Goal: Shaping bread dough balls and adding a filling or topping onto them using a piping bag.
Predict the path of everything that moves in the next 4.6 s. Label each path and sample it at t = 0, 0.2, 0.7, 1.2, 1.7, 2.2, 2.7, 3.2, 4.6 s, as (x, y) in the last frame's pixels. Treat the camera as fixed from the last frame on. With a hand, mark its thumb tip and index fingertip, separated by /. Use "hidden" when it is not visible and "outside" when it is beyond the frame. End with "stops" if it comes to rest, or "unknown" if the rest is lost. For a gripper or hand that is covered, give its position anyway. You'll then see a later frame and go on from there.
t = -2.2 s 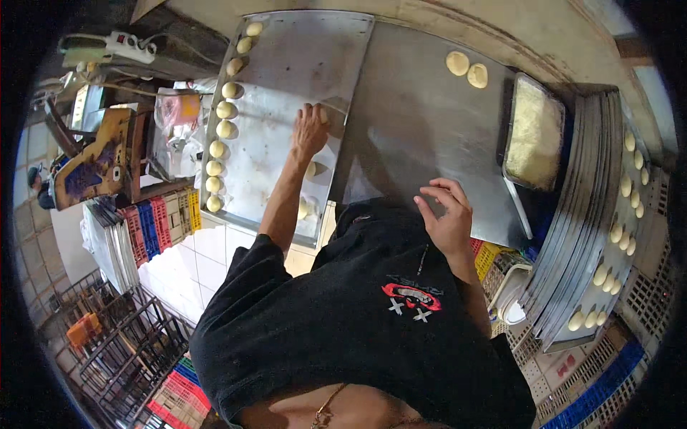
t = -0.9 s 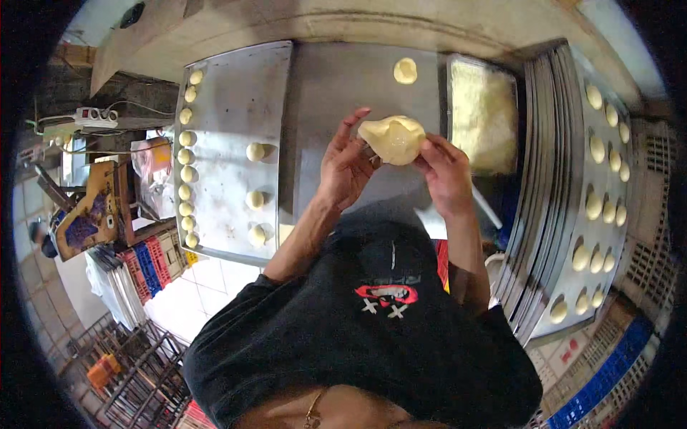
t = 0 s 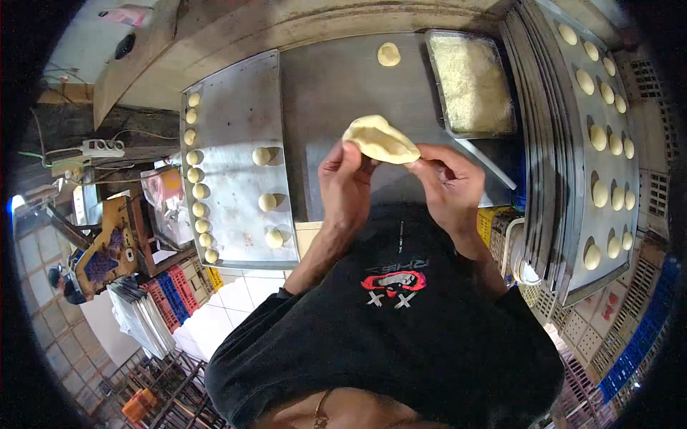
pale dough piece: (380, 140) (375, 145) (392, 148) (400, 180) (378, 181) (331, 197) (292, 210) (276, 219) (262, 119)
left hand: (346, 145)/(361, 127) (356, 149)/(360, 129) (355, 144)/(373, 135) (404, 197)/(399, 155) (381, 204)/(377, 168) (335, 198)/(330, 171) (281, 184)/(312, 185) (272, 178)/(310, 201) (279, 122)/(269, 111)
right hand: (406, 165)/(410, 144) (419, 161)/(421, 142) (429, 171)/(433, 156) (416, 193)/(418, 178) (395, 197)/(393, 178) (354, 198)/(346, 191) (300, 218)/(306, 206) (289, 219)/(281, 211) (353, 138)/(357, 131)

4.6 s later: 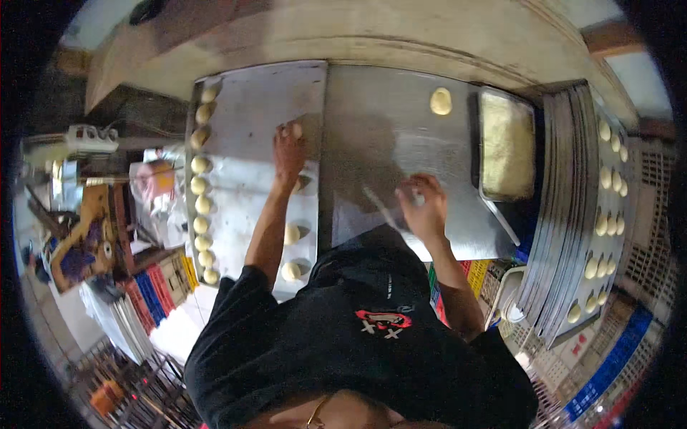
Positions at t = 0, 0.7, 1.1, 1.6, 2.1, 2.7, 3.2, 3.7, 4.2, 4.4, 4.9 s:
pale dough piece: (441, 102) (439, 89) (414, 164) (383, 216) (399, 259) (410, 270) (392, 269) (394, 270) (383, 266) (372, 271) (366, 272)
left hand: (311, 139)/(302, 124) (365, 135)/(371, 127) (390, 152)/(413, 150) (369, 229)/(382, 197) (389, 279)/(389, 235) (396, 279)/(410, 270) (394, 270)/(390, 242) (387, 264)/(401, 265) (372, 263)/(380, 252) (367, 277)/(362, 257) (361, 237)/(379, 259)
right hand: (404, 190)/(410, 183) (449, 95)/(452, 89) (434, 173)/(432, 161) (396, 246)/(408, 215) (426, 272)/(434, 259) (416, 277)/(424, 260) (406, 289)/(410, 279) (408, 275)/(407, 269) (396, 273)/(396, 271) (385, 275)/(390, 275) (373, 289)/(370, 283)

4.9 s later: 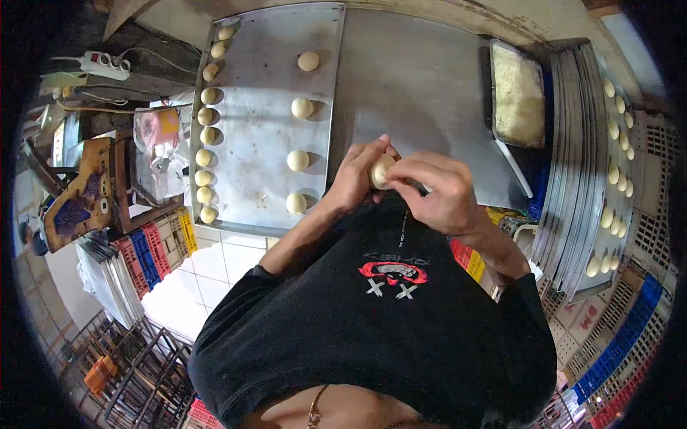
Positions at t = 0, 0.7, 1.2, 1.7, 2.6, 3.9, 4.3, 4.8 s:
pale dough piece: (383, 172) (374, 168) (359, 148) (323, 45) (315, 26) stops
clear and blue plastic bag: hidden hidden hidden hidden hidden (507, 297) (514, 334) (531, 338)
left hand: (378, 133)/(396, 164) (357, 132)/(379, 155) (336, 125)/(366, 136) (333, 46)/(319, 33) (360, 51)/(350, 26) (490, 264)/(495, 255) (532, 333)/(535, 331) (544, 336)/(544, 336)
right hand: (394, 185)/(391, 173) (387, 176)/(381, 162) (371, 150)/(370, 142) (390, 108)/(397, 101) (428, 185)/(433, 181) (512, 315)/(513, 314) (531, 345)/(533, 342) (546, 354)/(552, 351)

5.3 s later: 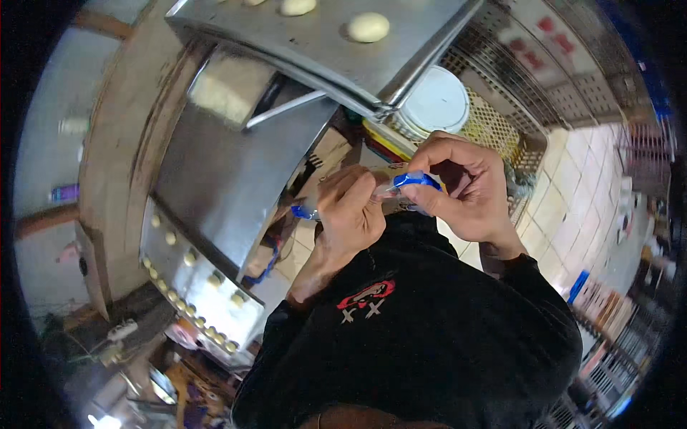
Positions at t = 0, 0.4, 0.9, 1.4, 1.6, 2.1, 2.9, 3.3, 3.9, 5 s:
clear and blue plastic bag: (397, 191) (226, 262) (205, 318) (236, 347) (226, 335) (251, 263) (492, 189) (493, 200) stops
grey-green rag: (520, 182) (520, 182) (520, 182) (520, 182) (520, 182) (520, 182) (520, 182) (511, 179) (453, 157) (531, 150)
left hand: (377, 180)/(376, 186) (243, 242)/(246, 251) (218, 328)/(214, 327) (249, 359)/(248, 357) (234, 344)/(233, 341) (241, 266)/(243, 270) (355, 196)/(347, 173) (327, 195)/(319, 178) (437, 163)/(434, 150) (384, 213)/(381, 186)
right hand: (405, 193)/(407, 175) (238, 245)/(221, 238) (176, 280)/(170, 276) (207, 250)/(194, 250) (217, 256)/(207, 255) (274, 280)/(247, 217) (493, 203)/(506, 189) (522, 187)/(529, 181) (430, 179)/(427, 175) (520, 142)/(538, 137)

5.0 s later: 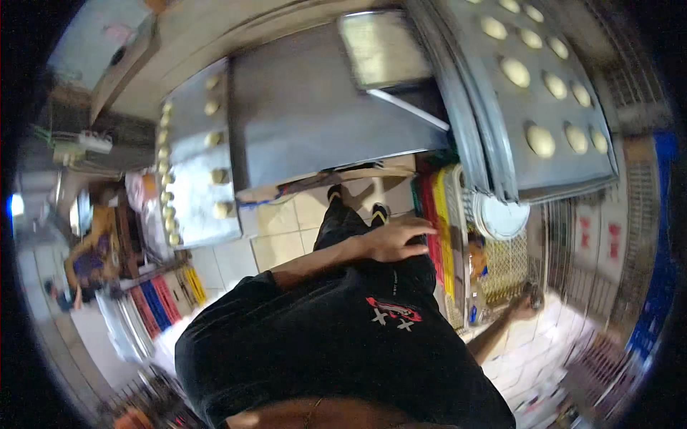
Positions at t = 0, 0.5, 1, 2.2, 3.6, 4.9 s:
white rolling pin: (408, 109) (408, 109) (412, 122) (301, 126) (298, 156) (314, 130)
pale dough piece: (174, 239) (174, 239) hidden (296, 133) (247, 72) (250, 73)
pale dough piece: (171, 225) (171, 225) (177, 224) (317, 128) (279, 63) (274, 64)
pale dough piece: (167, 108) (167, 108) (167, 108) (167, 108) (167, 108) (303, 117)
pale dough piece: (164, 122) (164, 122) (164, 122) (164, 122) (164, 122) (283, 123)
left hand: (424, 254)/(436, 234) (222, 198)/(208, 193) (184, 221)/(177, 226) (296, 132)/(284, 114) (247, 88)/(243, 77) (298, 133)/(281, 117)
right hand: (530, 284)/(543, 290) (398, 177)/(402, 168) (425, 137)/(427, 122) (323, 130)/(331, 106) (288, 78)/(285, 73) (342, 136)/(340, 122)

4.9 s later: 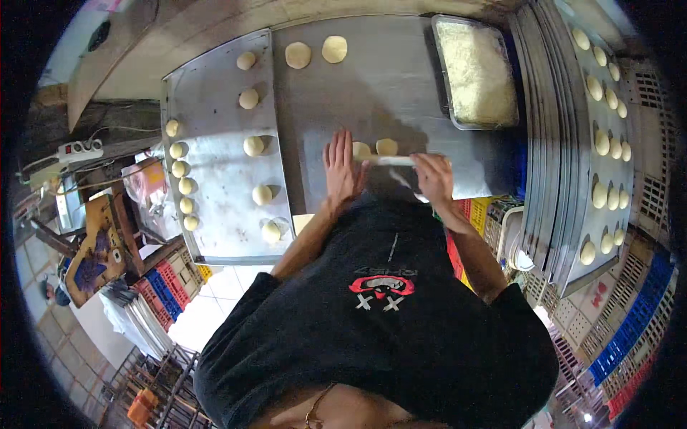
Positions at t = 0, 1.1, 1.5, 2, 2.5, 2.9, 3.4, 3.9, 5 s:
white rolling pin: (391, 161) (381, 191) (381, 191) (381, 191) (402, 181) (449, 145) (436, 140) (376, 166) hidden
pale dough piece: (386, 149) (383, 146) (387, 122) (371, 52) stops
pale dough piece: (361, 152) (355, 151) (324, 123) (302, 89) stops
pale dough piece: (173, 128) (173, 128) (173, 128) (169, 142) (174, 118) (393, 154) (390, 153) (387, 152) (386, 147)
pale dough piece: (178, 150) (178, 150) (178, 150) (178, 150) (178, 150) (178, 150) (178, 150) (355, 157) (355, 157)
left hand: (371, 160)/(347, 133) (342, 155)/(330, 140) (325, 125)/(319, 121) (188, 134)/(172, 135) (186, 114)/(175, 116) (394, 176)/(392, 143) (409, 145)/(393, 114) (348, 160)/(332, 143) (340, 160)/(330, 144)
right hand: (416, 167)/(417, 152) (398, 148)/(401, 135) (389, 111)/(390, 106) (379, 130)/(378, 121) (426, 199)/(430, 189) (451, 178)/(458, 172) (438, 171)/(447, 165) (393, 160)/(397, 138) (412, 154)/(410, 143)

